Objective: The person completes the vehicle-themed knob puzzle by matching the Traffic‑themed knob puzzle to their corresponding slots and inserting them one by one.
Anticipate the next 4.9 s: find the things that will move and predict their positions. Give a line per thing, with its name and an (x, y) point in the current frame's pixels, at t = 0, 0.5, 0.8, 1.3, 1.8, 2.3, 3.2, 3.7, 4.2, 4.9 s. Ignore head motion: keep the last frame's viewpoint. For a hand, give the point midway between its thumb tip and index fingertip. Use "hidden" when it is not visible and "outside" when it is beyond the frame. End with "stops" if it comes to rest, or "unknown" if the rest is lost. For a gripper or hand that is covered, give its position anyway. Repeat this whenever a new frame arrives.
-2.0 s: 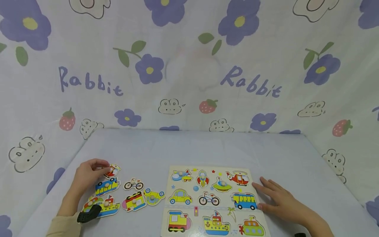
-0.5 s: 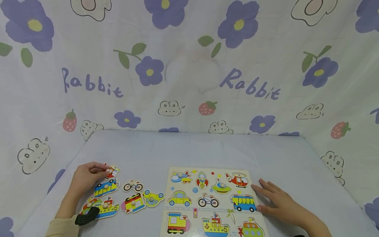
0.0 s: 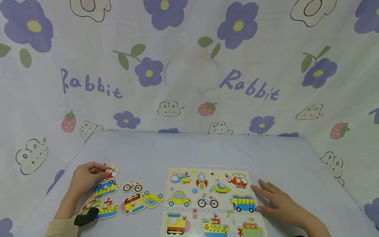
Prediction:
red helicopter puzzle piece: (110, 172) (110, 171) (109, 170) (110, 165) (112, 162) (111, 159) (157, 165) (188, 171) (203, 177) (219, 176)
left hand: (120, 166) (120, 165) (119, 164) (120, 160) (121, 158) (121, 155) (161, 161) (190, 166) (204, 171) (218, 170)

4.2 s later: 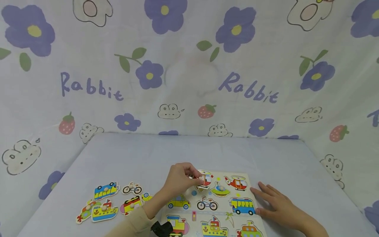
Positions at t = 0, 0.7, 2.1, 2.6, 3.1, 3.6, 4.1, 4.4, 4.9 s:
red helicopter puzzle piece: (203, 179) (218, 178) (239, 183) stops
left hand: (204, 173) (218, 172) (236, 178) (236, 178) (236, 178) (236, 178) (236, 173) (213, 180) (161, 170)

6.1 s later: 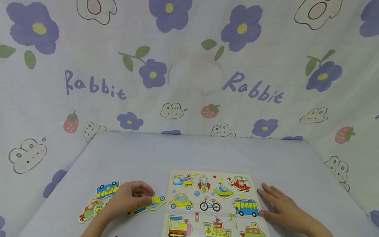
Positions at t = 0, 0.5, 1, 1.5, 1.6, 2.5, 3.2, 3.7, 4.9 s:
yellow car puzzle piece: (154, 201) (155, 201) (155, 202) (155, 201) (155, 201) (154, 194) (149, 187) stops
left hand: (160, 188) (161, 192) (161, 194) (161, 193) (161, 193) (160, 187) (156, 181) stops

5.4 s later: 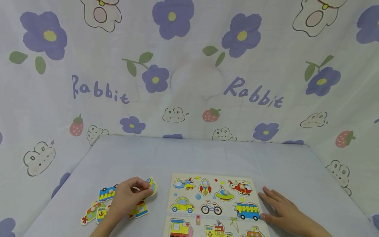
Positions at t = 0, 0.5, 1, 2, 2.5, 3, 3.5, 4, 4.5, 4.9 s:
yellow car puzzle piece: (150, 188) (157, 190) (168, 193) (185, 202) stops
left hand: (158, 182) (164, 183) (175, 182) (188, 187) (190, 192) stops

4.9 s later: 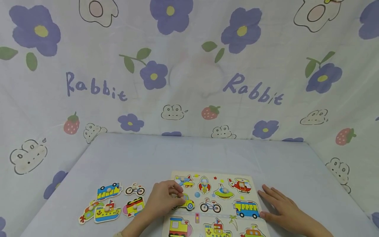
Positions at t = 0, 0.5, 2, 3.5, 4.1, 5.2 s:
bicycle puzzle piece: (134, 190) (134, 190) (134, 190) (135, 189) (135, 190) (144, 185)
left hand: (188, 189) (189, 190) (187, 189) (144, 179) (144, 180) (150, 178)

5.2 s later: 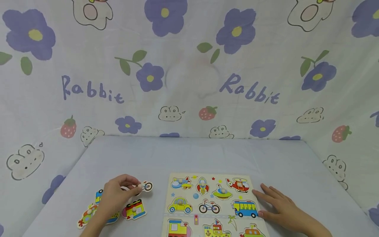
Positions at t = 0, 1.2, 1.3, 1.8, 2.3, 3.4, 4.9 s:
bicycle puzzle piece: (143, 187) (198, 199) (200, 200) (204, 204) (208, 206) stops
left hand: (149, 180) (198, 190) (200, 191) (205, 194) (208, 196) (210, 193) (123, 181)

